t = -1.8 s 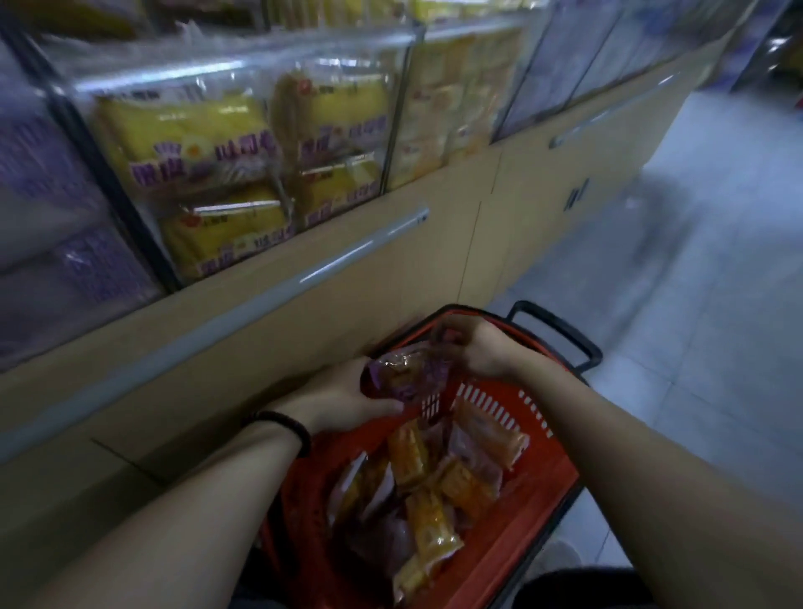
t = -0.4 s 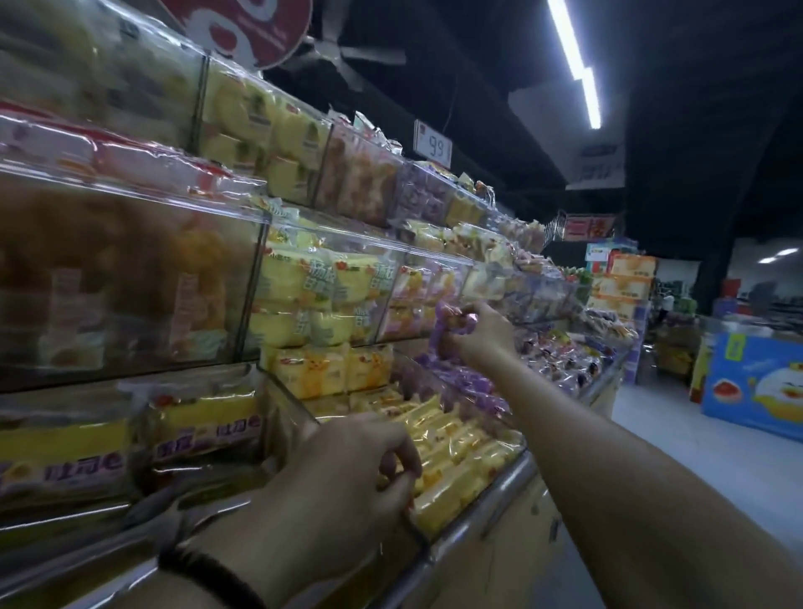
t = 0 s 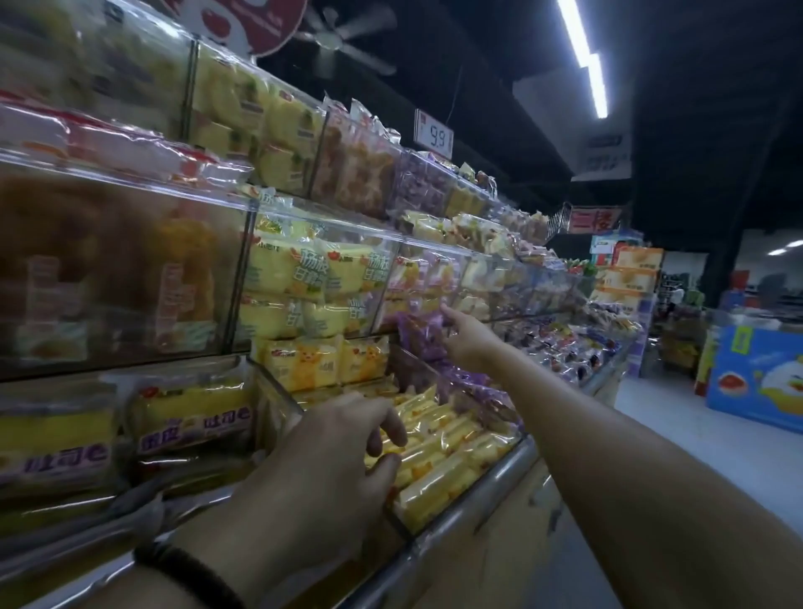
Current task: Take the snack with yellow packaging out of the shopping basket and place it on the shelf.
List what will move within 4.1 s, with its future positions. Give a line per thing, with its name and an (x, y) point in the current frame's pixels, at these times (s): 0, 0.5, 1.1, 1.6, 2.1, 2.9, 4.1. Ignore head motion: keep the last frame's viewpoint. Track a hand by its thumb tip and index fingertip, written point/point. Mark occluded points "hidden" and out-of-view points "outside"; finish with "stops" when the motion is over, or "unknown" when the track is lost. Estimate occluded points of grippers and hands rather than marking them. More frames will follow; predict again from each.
left hand: (405, 445)/(406, 439) (462, 489)/(470, 457) outside outside outside outside outside
right hand: (451, 339)/(442, 306) outside outside outside outside outside outside

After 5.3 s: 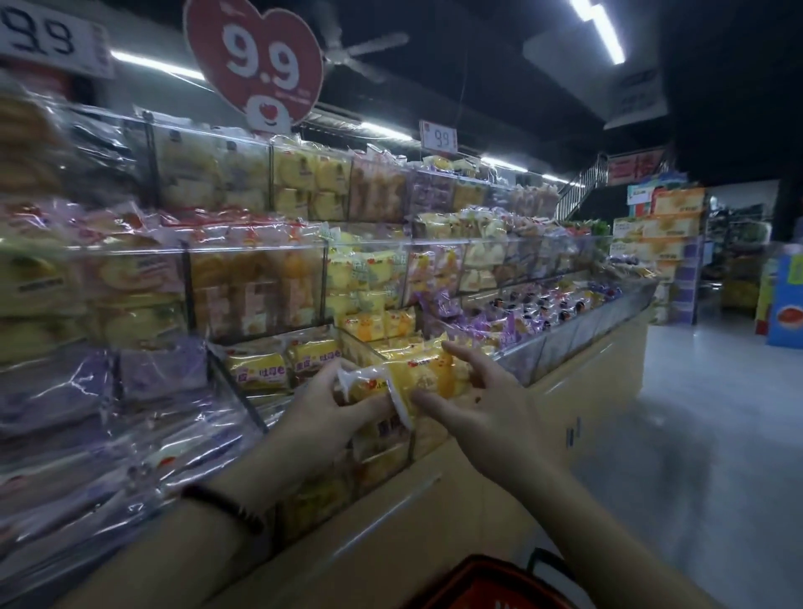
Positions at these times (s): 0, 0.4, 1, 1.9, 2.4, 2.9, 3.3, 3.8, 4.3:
yellow toast roll pack with purple lettering: (365, 387) (314, 335) (284, 343) (273, 370) (269, 376) stops
yellow-orange snack pack: (424, 373) (410, 302) (365, 325) stops
left hand: (397, 393)/(376, 386) (307, 340)/(300, 323) (275, 346)/(261, 330) (253, 367)/(267, 354) (277, 345)/(279, 342) (455, 512)/(450, 509) outside outside outside
right hand: (416, 394)/(441, 338) (390, 300)/(411, 280) (355, 326)/(372, 311) (290, 374)/(272, 353) (333, 346)/(332, 341) (451, 480)/(451, 483) outside outside outside

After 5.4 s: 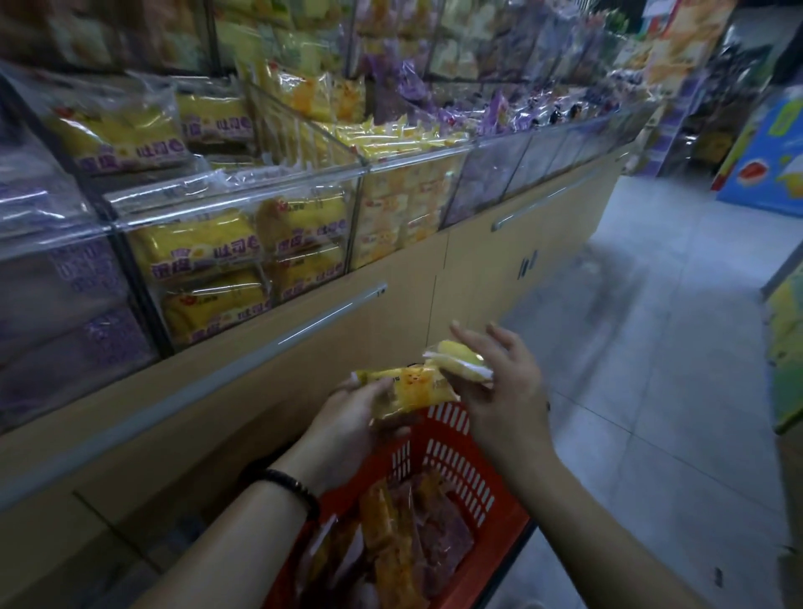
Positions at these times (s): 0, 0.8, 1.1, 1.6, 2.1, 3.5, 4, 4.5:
yellow-orange snack pack: (460, 362) (417, 380) (442, 359) (434, 400) (435, 361) (387, 28) (349, 95) hidden
yellow-orange snack pack: (408, 389) (386, 362) (385, 354) (388, 379) (377, 344) (192, 36) (183, 45) (175, 52)
left hand: (392, 380)/(391, 383) (402, 375)/(398, 347) (384, 360)/(386, 347) (419, 383)/(394, 376) (387, 359)/(368, 336) (207, 50)/(179, 12) unknown
right hand: (450, 369)/(454, 325) (433, 378)/(435, 353) (460, 349)/(461, 341) (422, 393)/(420, 339) (461, 359)/(458, 348) (364, 37)/(395, 16) (350, 110)/(368, 72) (247, 26)/outside

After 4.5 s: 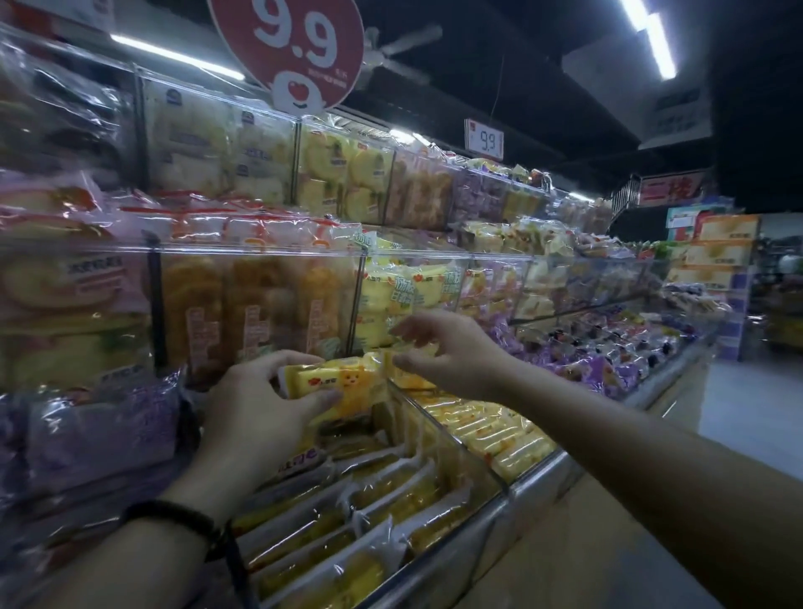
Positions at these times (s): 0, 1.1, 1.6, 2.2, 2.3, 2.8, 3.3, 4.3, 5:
yellow-orange snack pack: (335, 387) (420, 376) (427, 377) stops
left hand: (346, 384)/(329, 365) (364, 412)/(363, 413) (478, 462)/(480, 454) outside outside outside outside outside outside
right hand: (397, 358)/(394, 331) (442, 400)/(416, 346) (573, 504)/(560, 499) outside outside outside outside outside outside

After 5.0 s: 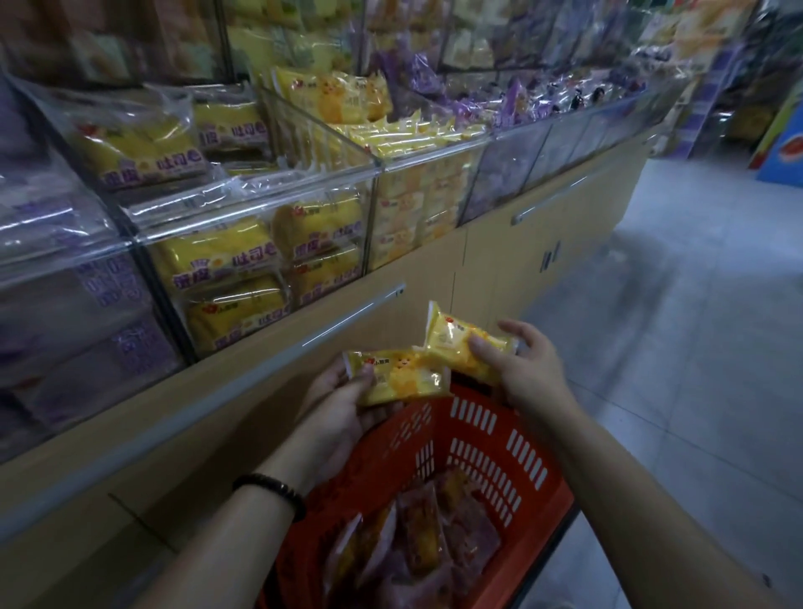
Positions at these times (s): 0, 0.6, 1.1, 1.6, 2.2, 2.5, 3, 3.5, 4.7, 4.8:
yellow-orange snack pack: (467, 344) (535, 167) outside (355, 64) hidden hidden hidden hidden hidden hidden
yellow-orange snack pack: (399, 375) (415, 228) outside (257, 24) (296, 32) (335, 87) (339, 93) stops
left hand: (373, 369)/(379, 365) (438, 236)/(417, 202) outside (250, 22)/outside (292, 27)/outside (251, 24)/(235, 3) (285, 56)/(278, 44) (418, 170)/(415, 164) (385, 458)/(380, 462) (387, 456)/(382, 459)
right hand: (472, 337)/(491, 321) (469, 236)/(482, 181) outside (372, 99)/(364, 75) (294, 31)/outside (334, 74)/(326, 55) (367, 70)/(343, 34) (421, 115)/(413, 118) (393, 594)/(378, 542) (395, 595)/(384, 551)

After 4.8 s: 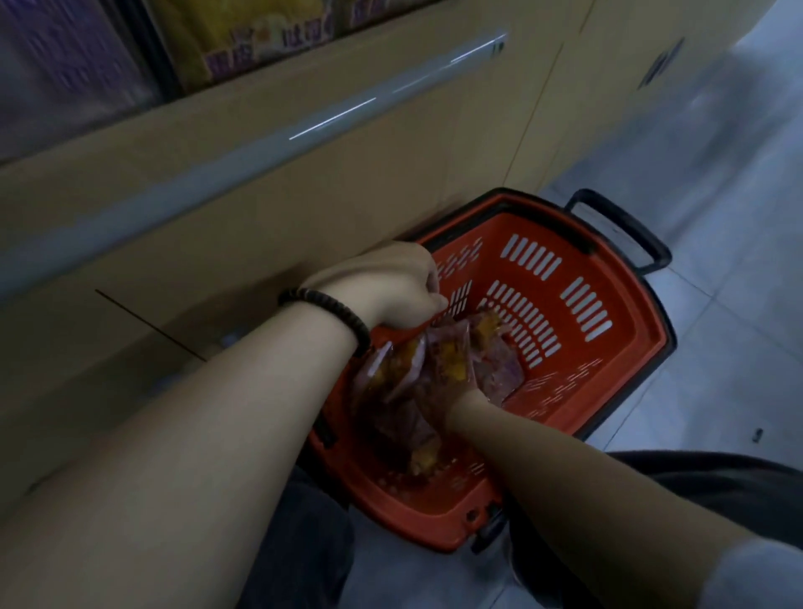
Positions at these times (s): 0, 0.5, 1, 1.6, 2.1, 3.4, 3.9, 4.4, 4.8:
yellow-orange snack pack: (424, 456) (428, 460) (448, 371) (547, 211) (621, 138) outside outside hidden hidden
yellow toast roll pack with purple lettering: (401, 424) (403, 428) (421, 435) (479, 256) (530, 168) hidden hidden hidden hidden
left hand: (450, 289)/(439, 292) (440, 288)/(429, 289) (422, 283)/(413, 287) (511, 269)/(494, 230) (542, 156)/(520, 114) unknown
right hand: (426, 416)/(415, 378) (424, 438)/(414, 414) (461, 353)/(438, 327) (565, 192)/(535, 197) (652, 110)/(633, 130) outside unknown

